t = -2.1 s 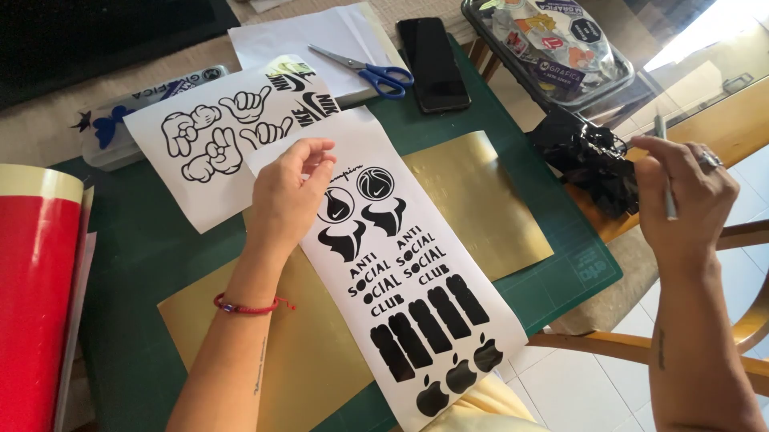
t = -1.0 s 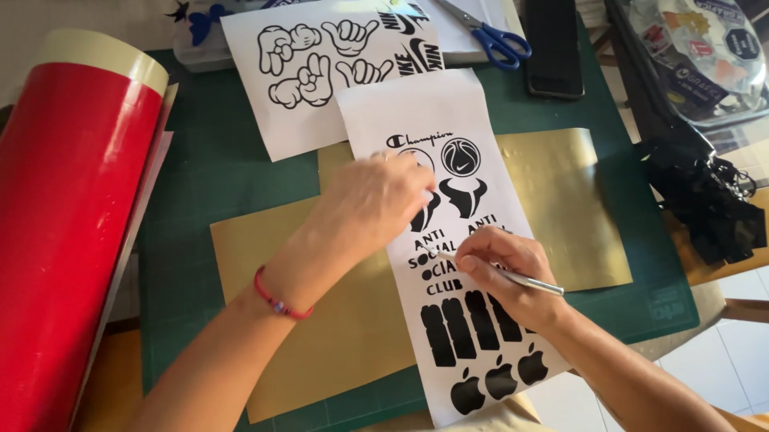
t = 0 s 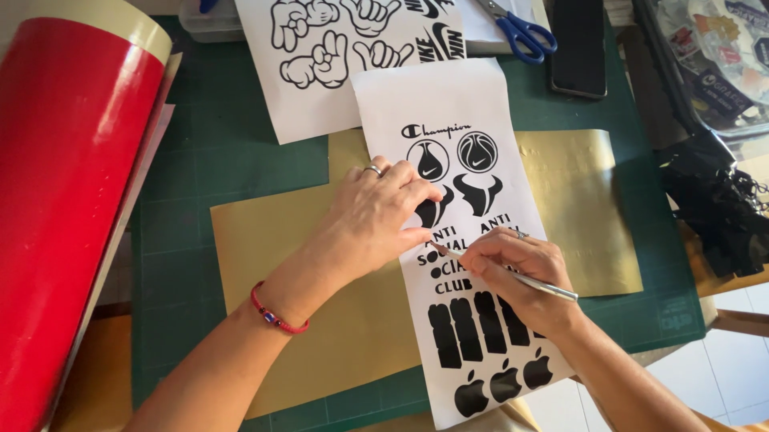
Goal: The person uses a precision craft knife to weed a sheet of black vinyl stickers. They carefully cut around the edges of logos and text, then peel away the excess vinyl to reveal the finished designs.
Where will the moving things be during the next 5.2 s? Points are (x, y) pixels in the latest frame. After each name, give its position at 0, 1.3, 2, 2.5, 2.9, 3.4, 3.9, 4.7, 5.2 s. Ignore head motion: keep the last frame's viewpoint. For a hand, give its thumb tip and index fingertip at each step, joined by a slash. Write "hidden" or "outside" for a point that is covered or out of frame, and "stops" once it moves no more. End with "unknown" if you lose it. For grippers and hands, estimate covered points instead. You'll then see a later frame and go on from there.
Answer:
silver precision craft knife: (502, 270) (507, 268) (504, 270) (504, 271) (502, 272) (505, 272) (502, 273) (512, 276) (525, 273)
left hand: (425, 235)/(429, 199) (425, 233)/(430, 199) (425, 237)/(430, 203) (423, 236)/(429, 202) (423, 237)/(428, 203) (423, 235)/(430, 202) (424, 237)/(429, 202) (423, 233)/(428, 206) (446, 248)/(430, 245)
right hand: (474, 259)/(465, 263) (477, 256)/(467, 263) (475, 259)/(466, 266) (477, 260)/(465, 267) (477, 261)/(463, 268) (479, 261)/(466, 268) (478, 264)/(464, 269) (481, 266)/(468, 271) (497, 258)/(481, 272)

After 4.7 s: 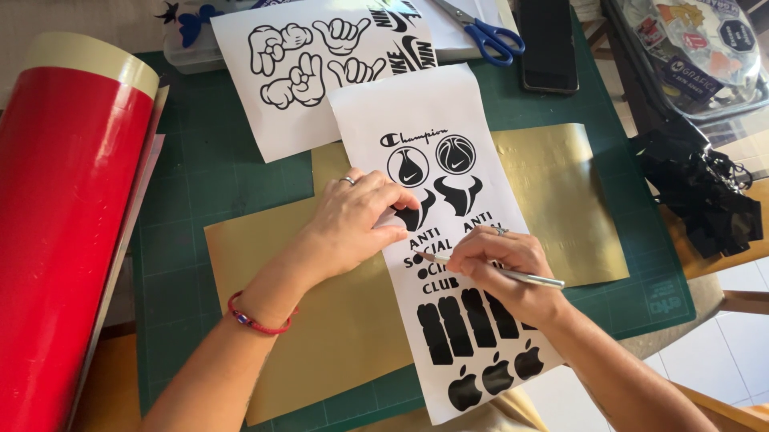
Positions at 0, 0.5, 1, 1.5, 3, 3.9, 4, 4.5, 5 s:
silver precision craft knife: (491, 269) (502, 264) (497, 270) (494, 269) (494, 272) (522, 269) (521, 279) (502, 304) (495, 301)
left hand: (406, 233)/(409, 207) (426, 246)/(411, 244) (419, 251)/(401, 249) (421, 255)/(405, 250) (423, 256)/(415, 246) (429, 252)/(413, 253) (429, 251)/(411, 252) (417, 259)/(408, 264) (414, 261)/(411, 254)
right hand: (460, 261)/(448, 268) (473, 252)/(461, 267) (461, 253)/(456, 275) (459, 254)/(458, 275) (458, 257)/(455, 274) (492, 251)/(474, 267) (490, 286)/(470, 272) (468, 289)/(466, 294) (462, 286)/(462, 294)

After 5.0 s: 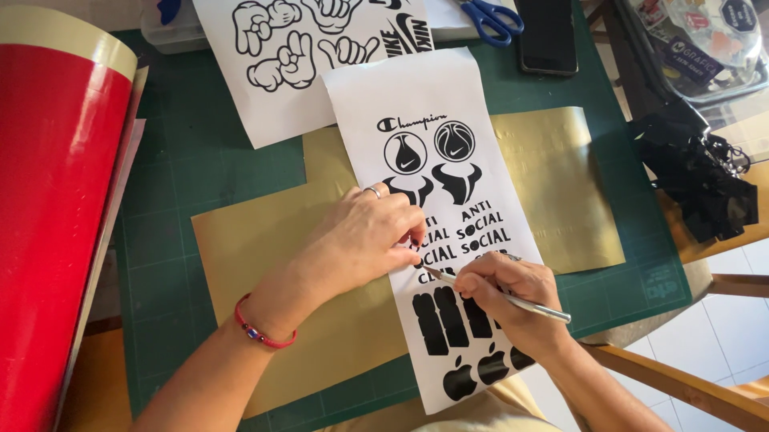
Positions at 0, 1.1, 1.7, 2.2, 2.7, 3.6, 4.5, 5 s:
silver precision craft knife: (496, 293) (528, 290) (581, 267) (544, 272) (541, 270) stops
left hand: (413, 252)/(409, 245) (452, 253)/(435, 256) (444, 259)/(434, 254) (451, 245)/(442, 240) (461, 231)/(461, 222) (460, 240)/(466, 241) stops
right hand: (462, 278)/(462, 286) (505, 274)/(490, 280) (561, 252)/(540, 245) (521, 250)/(509, 261) (517, 249)/(506, 259) (516, 249)/(506, 258) stops

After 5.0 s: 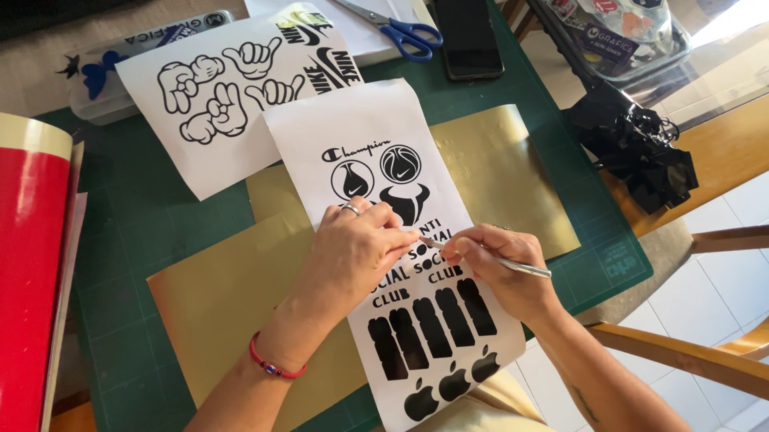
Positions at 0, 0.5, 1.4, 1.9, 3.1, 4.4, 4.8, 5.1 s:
silver precision craft knife: (485, 257) (486, 257) (484, 258) (492, 259) (494, 266) (504, 268) (498, 292) (500, 285)
left hand: (406, 244)/(414, 240) (406, 241)/(411, 231) (406, 243)/(411, 239) (407, 242)/(409, 233) (418, 248)/(409, 255) (417, 261)/(412, 257) (420, 264)/(413, 268) (416, 264)/(412, 260)
right hand: (460, 244)/(449, 251) (462, 240)/(453, 251) (459, 242)/(450, 251) (465, 240)/(452, 255) (467, 244)/(456, 264) (477, 242)/(464, 271) (471, 265)/(466, 290) (477, 260)/(466, 284)

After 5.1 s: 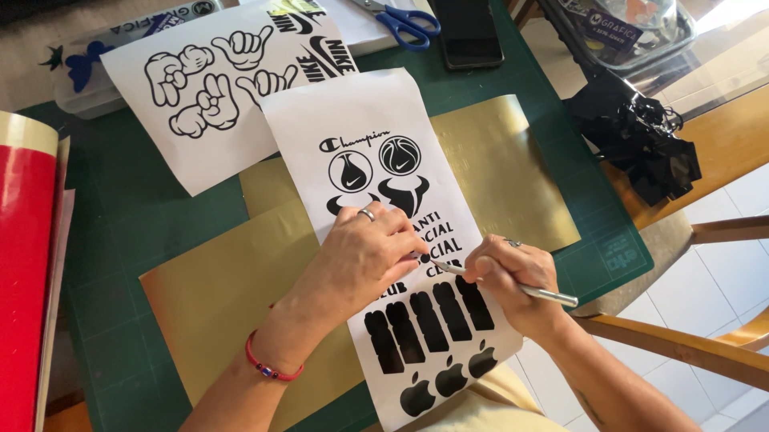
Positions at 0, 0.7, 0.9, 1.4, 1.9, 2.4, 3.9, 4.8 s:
silver precision craft knife: (503, 282) (499, 280) (500, 276) (533, 263) (525, 266) (514, 262) (511, 258) (512, 265)
left hand: (417, 260)/(413, 256) (416, 260)/(409, 268) (420, 260)/(414, 262) (419, 257)/(417, 250) (423, 255)/(419, 249) (424, 244)/(425, 234) (420, 238)/(433, 222) (427, 243)/(434, 231)
right hand: (479, 257)/(469, 281) (470, 256)/(464, 278) (473, 253)/(466, 274) (526, 240)/(498, 257) (492, 241)/(492, 268) (486, 238)/(479, 252) (483, 238)/(478, 251) (481, 244)/(477, 261)

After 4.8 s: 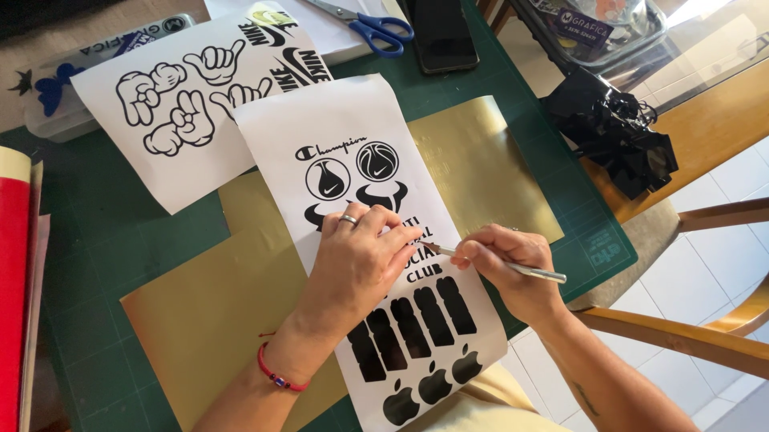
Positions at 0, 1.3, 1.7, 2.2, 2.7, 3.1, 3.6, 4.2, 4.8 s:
silver precision craft knife: (494, 262) (500, 268) (503, 265) (520, 272) (514, 277) stops
left hand: (411, 245)/(417, 232) (417, 249)/(420, 255) (422, 251)/(423, 250) (426, 260)/(422, 257) (432, 272)/(422, 269) (429, 272)/(418, 271) (427, 272)/(419, 274) (426, 273)/(420, 278) (430, 274)/(431, 269)
right hand: (463, 242)/(460, 259) (470, 239)/(467, 270) (474, 239)/(465, 266) (503, 238)/(482, 275) (492, 244)/(477, 281) (489, 249)/(478, 283) (484, 251)/(474, 283) (486, 253)/(475, 285) (492, 251)/(475, 279)

